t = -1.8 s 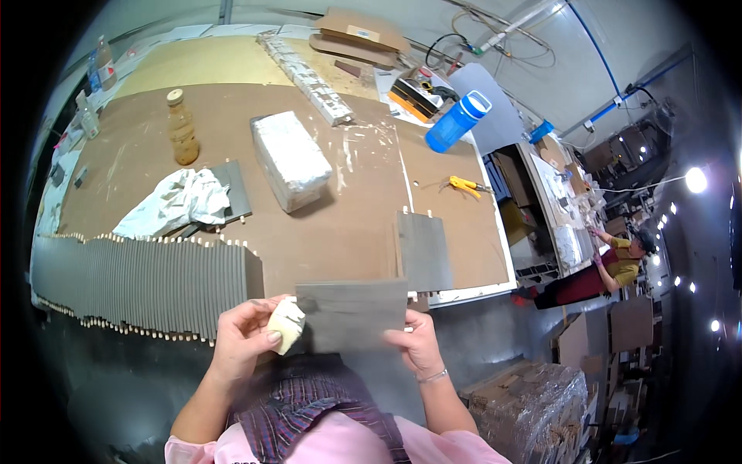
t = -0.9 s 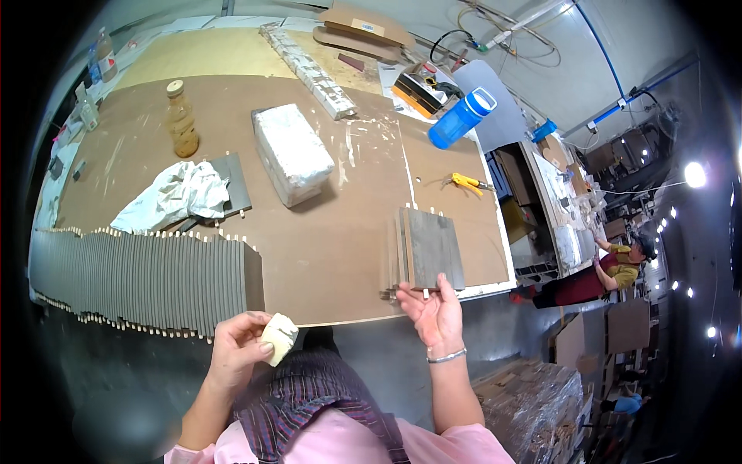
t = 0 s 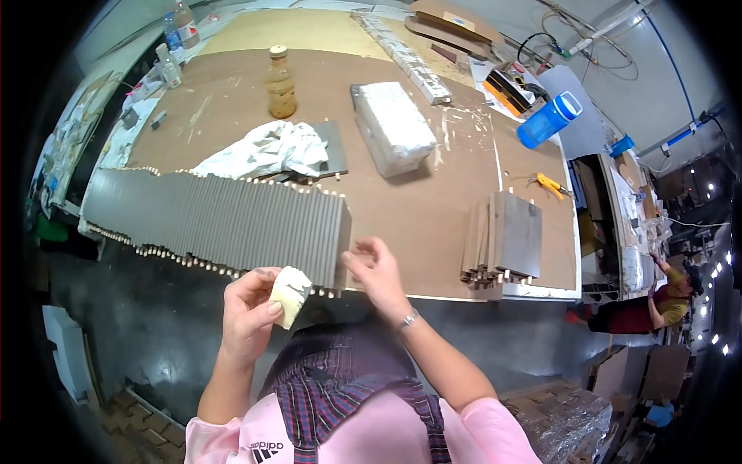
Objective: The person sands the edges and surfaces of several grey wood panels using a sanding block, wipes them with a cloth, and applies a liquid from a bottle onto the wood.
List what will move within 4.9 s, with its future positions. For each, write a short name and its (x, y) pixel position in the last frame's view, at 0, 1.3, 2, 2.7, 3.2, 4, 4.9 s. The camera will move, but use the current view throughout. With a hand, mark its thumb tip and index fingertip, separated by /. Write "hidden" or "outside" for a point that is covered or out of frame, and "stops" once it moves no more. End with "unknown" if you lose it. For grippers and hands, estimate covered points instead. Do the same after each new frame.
yellow sponge block with grey face: (290, 296) (387, 275) (428, 249) (415, 208) (393, 170) (441, 275) (418, 264)
grey wood panel with dowels: (343, 241) (420, 255) (408, 243) (400, 266) (402, 256) (406, 232) (423, 227)
left hand: (279, 309)/(286, 278) (384, 278)/(382, 258) (423, 263)/(427, 233) (414, 222)/(411, 195) (393, 179)/(386, 157) (429, 290)/(443, 261) (404, 276)/(422, 251)
right hand: (346, 253)/(353, 243) (459, 238)/(411, 236) (436, 231)/(406, 231) (421, 237)/(388, 239) (433, 232)/(397, 232) (446, 210)/(394, 207) (461, 209)/(417, 199)

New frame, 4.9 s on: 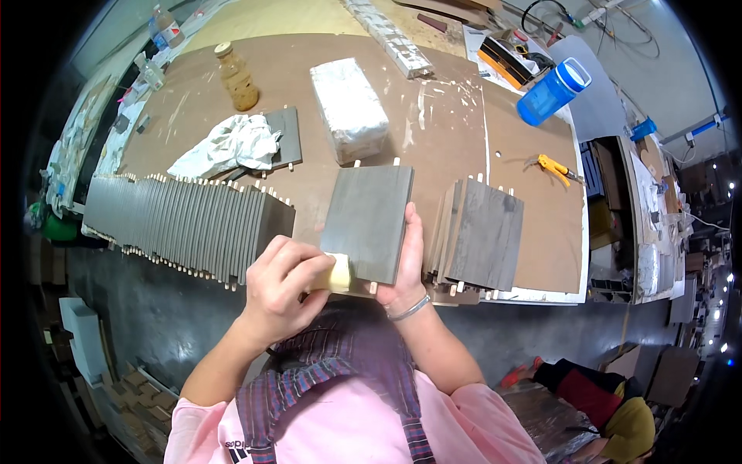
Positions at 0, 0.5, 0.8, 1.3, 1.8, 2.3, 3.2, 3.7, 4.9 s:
yellow sponge block with grey face: (333, 274) (326, 266) (277, 251) (271, 226) (265, 228) (258, 237) (263, 237) (260, 241) (315, 317)
grey wood panel with dowels: (368, 224) (371, 218) (362, 222) (309, 219) (296, 220) (289, 227) (293, 232) (289, 237) (344, 247)
left hand: (322, 285)/(332, 261) (309, 277)/(317, 254) (269, 257)/(278, 237) (262, 222)/(274, 214) (257, 224)/(265, 216) (249, 234)/(258, 222) (253, 233)/(262, 227) (252, 240)/(260, 229) (308, 334)/(303, 302)
right hand: (409, 203)/(355, 192) (416, 197)/(360, 186) (406, 199)/(350, 193) (351, 264)/(363, 228) (346, 265)/(342, 249) (336, 272)/(336, 262) (343, 274)/(340, 262) (346, 271)/(341, 262) (370, 240)/(362, 225)

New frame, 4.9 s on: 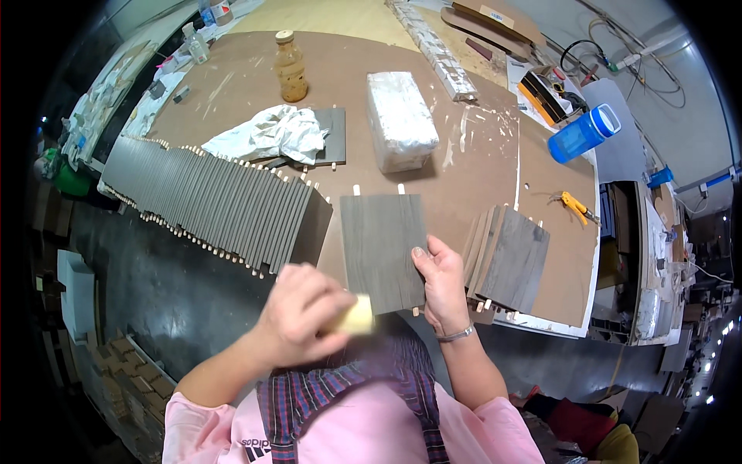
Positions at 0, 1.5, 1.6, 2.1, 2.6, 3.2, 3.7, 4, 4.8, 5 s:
yellow sponge block with grey face: (354, 316) (335, 220) (360, 240) (313, 206) (344, 238) (340, 225) (370, 242) (368, 245) (359, 244) (399, 287)
grey wood panel with dowels: (384, 253) (384, 254) (387, 259) (385, 252) (383, 263) (380, 250) (387, 280) (390, 281) (401, 242) (393, 231)
left hand: (342, 332)/(346, 300) (353, 228)/(322, 212) (374, 247)/(342, 228) (322, 210)/(300, 201) (319, 221)/(350, 217) (335, 224)/(334, 211) (377, 248)/(356, 227) (374, 251)/(352, 231) (367, 255)/(349, 233) (395, 304)/(395, 269)
right hand: (411, 250)/(404, 234) (394, 282)/(410, 272) (392, 282)/(408, 272) (402, 285)/(417, 273) (392, 259)/(372, 245) (418, 243)/(369, 242) (401, 295)/(368, 250) (405, 301)/(374, 255) (454, 240)/(401, 216) (435, 222)/(378, 206)

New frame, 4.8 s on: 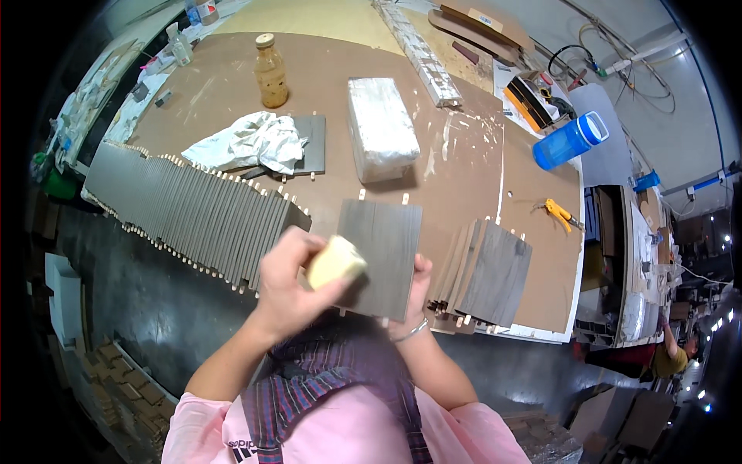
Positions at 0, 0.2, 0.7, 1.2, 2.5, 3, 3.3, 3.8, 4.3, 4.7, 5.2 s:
yellow sponge block with grey face: (336, 263) (377, 307) (367, 304) (319, 282) (293, 191) (292, 309) (304, 287) (311, 253) (295, 250) (292, 265) (331, 278)
grey wood panel with dowels: (379, 259) (371, 247) (368, 250) (383, 250) (342, 282) (369, 268) (363, 272) (369, 280) (422, 272) (419, 275) (391, 281)
left hand: (344, 274)/(325, 253) (373, 323)/(372, 290) (351, 315)/(360, 293) (306, 293)/(314, 269) (293, 198)/(285, 176) (294, 328)/(283, 290) (305, 302)/(299, 266) (309, 268)/(305, 233) (288, 258)/(292, 235) (287, 272)/(291, 250) (318, 277)/(340, 262)
right hand: (433, 256)/(379, 233) (413, 239)/(356, 222) (407, 240)/(360, 220) (429, 240)/(374, 215) (389, 256)/(326, 253) (400, 265)/(375, 250) (389, 269)/(368, 248) (396, 279)/(372, 251) (416, 260)/(371, 253) (412, 255)/(373, 279) (383, 267)/(348, 298)

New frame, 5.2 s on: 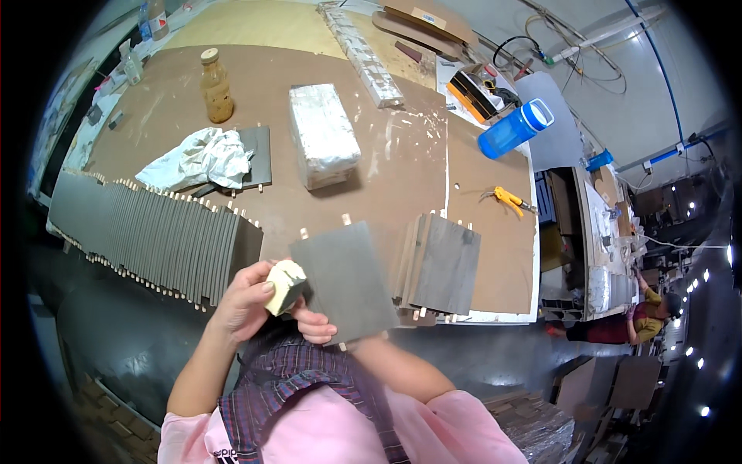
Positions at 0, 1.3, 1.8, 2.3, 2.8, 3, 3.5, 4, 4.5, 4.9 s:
yellow sponge block with grey face: (285, 287) (301, 291) (330, 304) (222, 305) (170, 350) (172, 349) (98, 266) (74, 208) (69, 153) (89, 131)
grey wood panel with dowels: (344, 283) (441, 262) (453, 266) stops
thin metal scraper blade: hidden hidden hidden hidden hidden hidden (80, 117) (80, 117) (100, 115) (92, 112)
left hand: (272, 287)/(292, 269) (286, 294)/(300, 267) (302, 307)/(319, 277) unknown
right hand: (334, 269)/(304, 304) (473, 281)/(484, 261) (315, 338)/(330, 271) (226, 335)/(225, 281) (176, 371)/(170, 342) (176, 373)/(174, 343) (95, 285)/(99, 238) (70, 201)/(80, 197) (67, 150)/(73, 149) (90, 126)/(90, 130)

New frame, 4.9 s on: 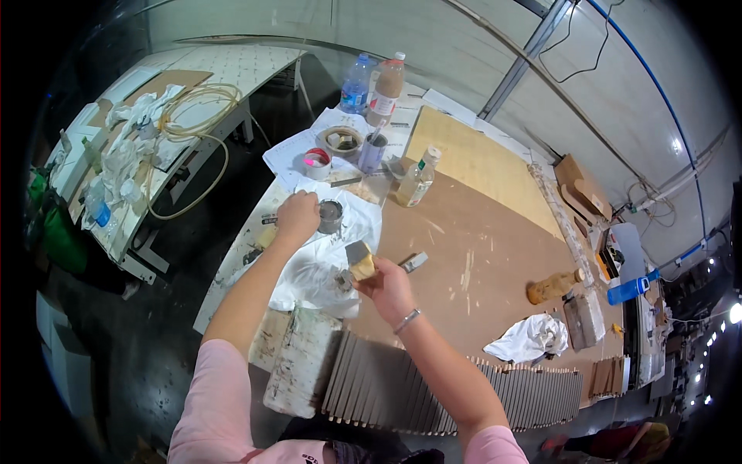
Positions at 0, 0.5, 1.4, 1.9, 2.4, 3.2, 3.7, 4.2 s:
yellow sponge block with grey face: (361, 260) (344, 237) (339, 227) (350, 226) (348, 226) (370, 240) (417, 313) (431, 411)
thin metal scraper blade: (325, 210) (318, 211) (317, 214) (326, 219) (330, 221) (320, 210) (367, 237) hidden
left hand: (316, 208)/(313, 207) (302, 208)/(300, 208) (305, 220)/(305, 223) (313, 231)/(314, 228) (319, 228)/(318, 230) (313, 221)/(311, 221) (406, 316)/(418, 294) (431, 426)/(432, 385)
right hand: (375, 258)/(360, 259) (356, 234)/(344, 236) (351, 227)/(342, 220) (361, 226)/(351, 222) (360, 222)/(349, 219) (380, 242)/(366, 239) (429, 314)/(415, 306) (590, 371)/(591, 365)

